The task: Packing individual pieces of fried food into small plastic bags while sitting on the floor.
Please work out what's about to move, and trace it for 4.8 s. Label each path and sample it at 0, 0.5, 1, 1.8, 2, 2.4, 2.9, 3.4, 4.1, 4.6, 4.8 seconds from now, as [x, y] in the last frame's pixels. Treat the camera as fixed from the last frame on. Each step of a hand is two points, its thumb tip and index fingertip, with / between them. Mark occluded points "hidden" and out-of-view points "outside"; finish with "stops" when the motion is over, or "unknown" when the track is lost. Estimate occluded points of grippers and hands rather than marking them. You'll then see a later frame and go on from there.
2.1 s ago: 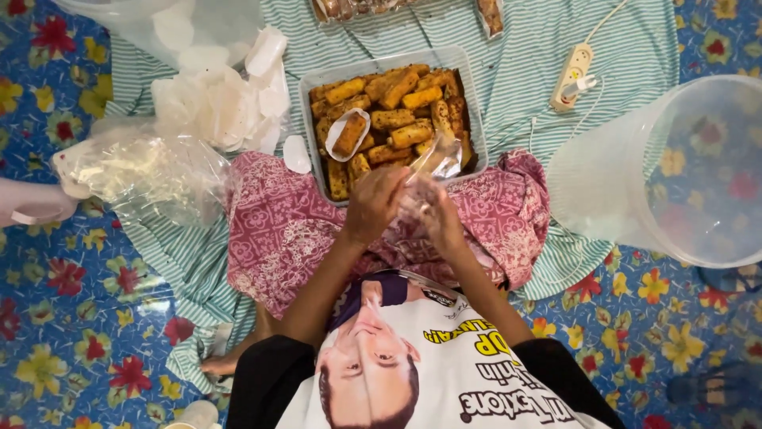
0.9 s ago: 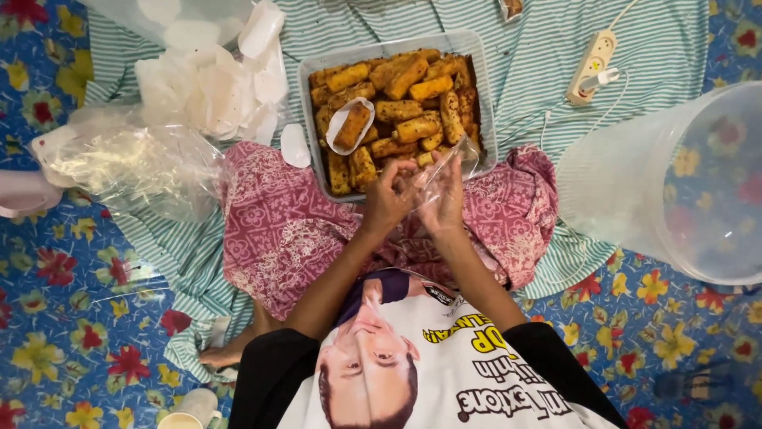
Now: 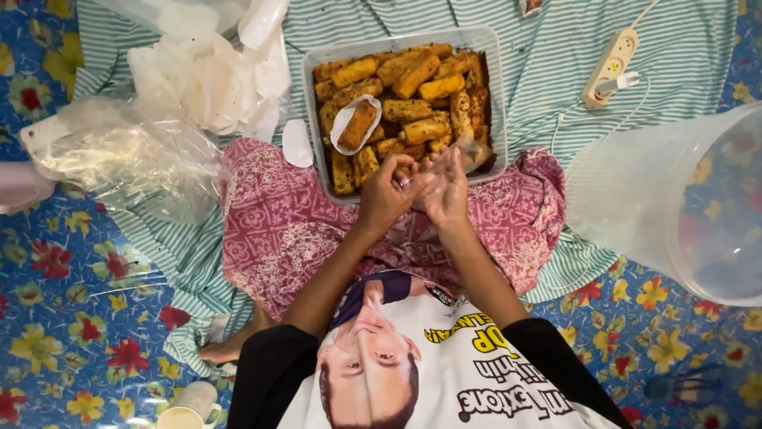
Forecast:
fried food piece on white paper liner: [356, 125] [362, 119] [361, 116] [359, 118] [362, 118] [382, 186] [416, 222] [431, 224] [443, 208] [447, 200] [458, 190]
small clear plastic bag: [450, 170] [458, 163] [459, 160] [469, 163] [474, 166] [477, 173] [483, 178] [495, 181] [491, 184] [476, 180] [475, 178]
left hand: [427, 178]/[413, 162] [375, 134]/[343, 98] [365, 135]/[342, 99] [362, 139]/[344, 114] [360, 137]/[350, 118] [384, 207]/[373, 177] [407, 240]/[411, 210] [427, 234]/[428, 211] [445, 228]/[438, 203] [419, 224]/[418, 212] [426, 218]/[416, 199]
right hand: [460, 150]/[446, 148] [474, 144]/[460, 139] [478, 142]/[464, 137] [493, 146]/[476, 138] [496, 149]/[479, 140] [506, 153]/[483, 140] [507, 170]/[480, 149] [484, 189]/[467, 153] [471, 184]/[461, 161] [458, 184]/[445, 164] [446, 191]/[441, 170]

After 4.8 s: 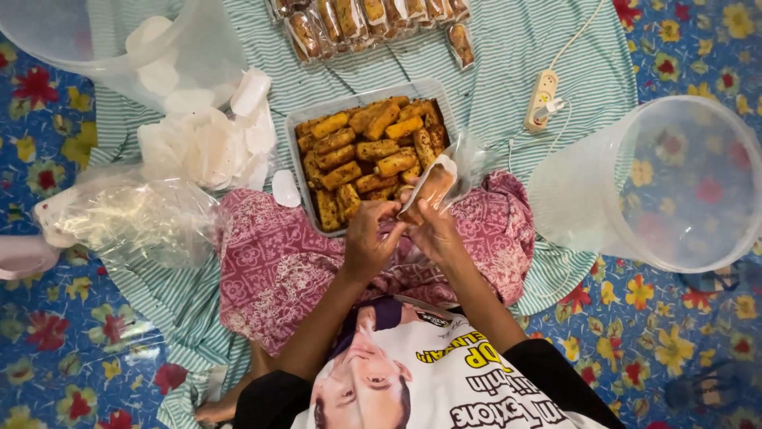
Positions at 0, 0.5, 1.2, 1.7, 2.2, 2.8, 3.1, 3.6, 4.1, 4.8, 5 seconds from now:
fried food piece on white paper liner: [430, 193] [438, 189] [447, 200] [446, 189] [445, 186] [455, 180] [469, 176] [468, 178] [468, 187] [478, 185] [480, 182]
small clear plastic bag: [442, 181] [450, 176] [457, 187] [446, 189] [442, 192] [450, 187] [461, 182] [466, 181] [467, 189] [474, 187] [476, 184]
left hand: [406, 221]/[394, 203] [418, 214]/[415, 196] [424, 228]/[428, 219] [425, 222]/[415, 216] [422, 217]/[412, 210] [424, 217]/[416, 205] [434, 218]/[422, 199] [446, 219]/[426, 188] [440, 229]/[421, 195] [453, 220]/[437, 191] [458, 217]/[442, 184]
right hand: [421, 198]/[414, 183] [421, 208]/[423, 185] [490, 172]/[444, 158] [441, 188]/[436, 166] [476, 174]/[439, 157] [493, 179]/[467, 152] [498, 179]/[472, 146] [499, 180]/[475, 151] [477, 196]/[479, 165] [505, 190]/[489, 155] [492, 190]/[492, 154]

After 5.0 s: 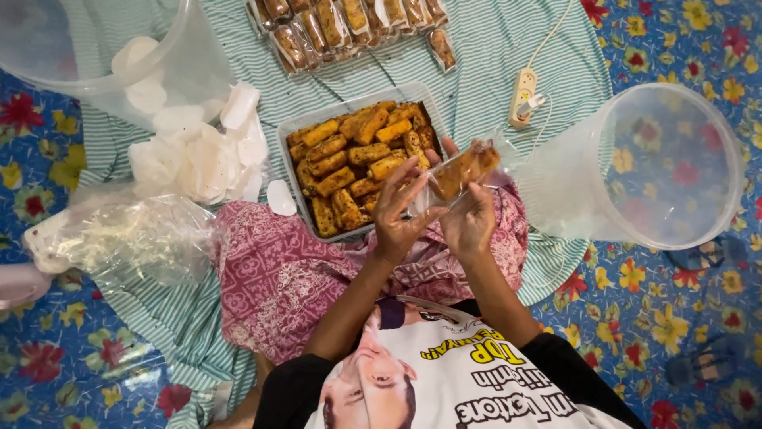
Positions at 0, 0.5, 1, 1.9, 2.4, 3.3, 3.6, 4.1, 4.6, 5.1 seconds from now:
small clear plastic bag: [461, 173] [467, 170] [468, 167] [471, 169] [474, 171] [474, 166] [477, 166] [478, 169] [466, 176] [473, 175]
left hand: [446, 206]/[428, 175] [456, 203]/[435, 170] [458, 197]/[438, 168] [464, 196]/[449, 172] [462, 196]/[451, 175] [451, 201]/[440, 179] [452, 204]/[435, 174] [436, 193]/[430, 182] [430, 193]/[424, 188] [441, 208]/[432, 199]
right hand: [476, 177]/[474, 142] [487, 173]/[487, 138] [513, 168]/[483, 130] [517, 143]/[492, 123] [519, 138]/[505, 118] [505, 149]/[485, 125] [505, 148]/[493, 128] [508, 151]/[493, 130] [496, 159]/[471, 140] [482, 165]/[477, 140]

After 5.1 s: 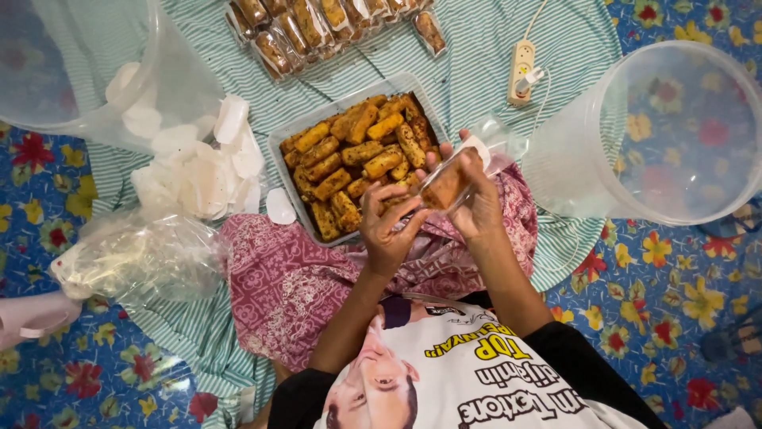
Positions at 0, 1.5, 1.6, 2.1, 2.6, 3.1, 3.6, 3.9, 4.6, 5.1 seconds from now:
fried food piece on white paper liner: [451, 181] [455, 161] [442, 177] [423, 218] [410, 188] [411, 206] [414, 212] [412, 206] [425, 201] [407, 240]
small clear plastic bag: [462, 170] [454, 174] [442, 188] [427, 219] [424, 184] [423, 204] [424, 208] [424, 197] [424, 191] [403, 234]
left hand: [431, 209]/[420, 201] [377, 197]/[365, 192] [368, 197]/[358, 159] [412, 208]/[416, 203] [374, 186]/[379, 187] [377, 190]/[380, 195] [382, 196]/[379, 205] [382, 197]/[379, 204] [377, 204]/[375, 197] [385, 197]/[383, 219]
right hand: [472, 159]/[466, 133] [432, 194]/[436, 173] [427, 208]/[430, 181] [442, 244]/[417, 213] [467, 226]/[446, 154] [403, 213]/[407, 181] [418, 242]/[397, 188] [396, 225]/[402, 198] [402, 222]/[407, 210] [399, 267]/[400, 258]

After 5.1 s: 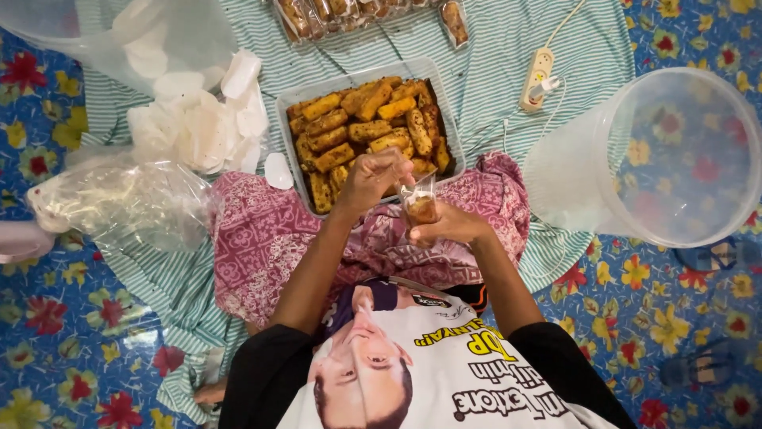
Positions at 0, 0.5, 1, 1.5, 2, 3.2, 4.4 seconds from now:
fried food piece on white paper liner: [421, 213] [424, 212] [426, 211] [430, 208] [428, 213] [415, 207] [401, 181]
small clear plastic bag: [420, 205] [423, 205] [422, 202] [427, 199] [427, 209] [412, 202] [401, 178]
left hand: [411, 164]/[405, 187] [408, 184]/[405, 171] [384, 177]/[378, 185] [379, 179]/[393, 153] [413, 188]/[429, 175] [410, 194]/[403, 183] [398, 161]/[384, 166]
right hand: [409, 239]/[411, 231] [414, 242]/[415, 231] [416, 238]/[420, 229] [420, 229]/[419, 220] [421, 235]/[428, 233] [422, 166]/[402, 171] [409, 167]/[411, 167]

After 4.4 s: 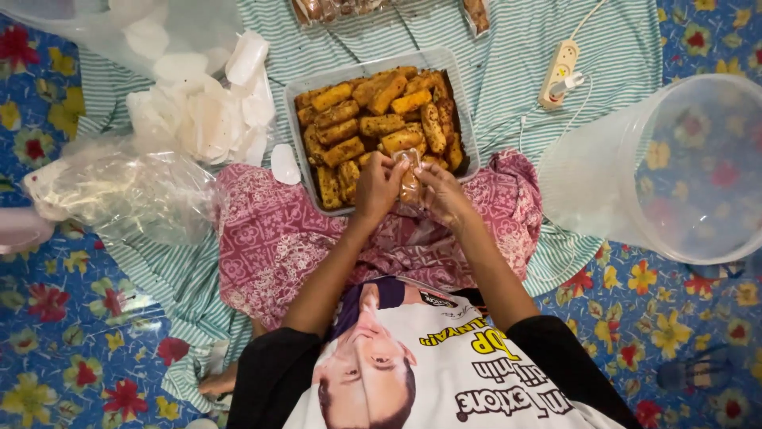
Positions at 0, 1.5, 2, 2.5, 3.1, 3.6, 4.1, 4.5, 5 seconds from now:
fried food piece on white paper liner: [408, 182] outside outside outside stops
small clear plastic bag: [408, 180] outside outside outside stops
left hand: [407, 163]/[391, 166] [278, 177]/[271, 169] [276, 186]/[271, 179] [285, 178]/[276, 175] [392, 133]/[383, 106] [447, 149]/[446, 111] [442, 117]/[445, 93] [435, 127]/[423, 90] [368, 132]/[361, 139]
right hand: [418, 169]/[419, 168] outside outside outside [419, 126]/[419, 129] [451, 113]/[422, 112] [451, 120]/[446, 89] [485, 96]/[436, 87] [474, 106]/[442, 99]

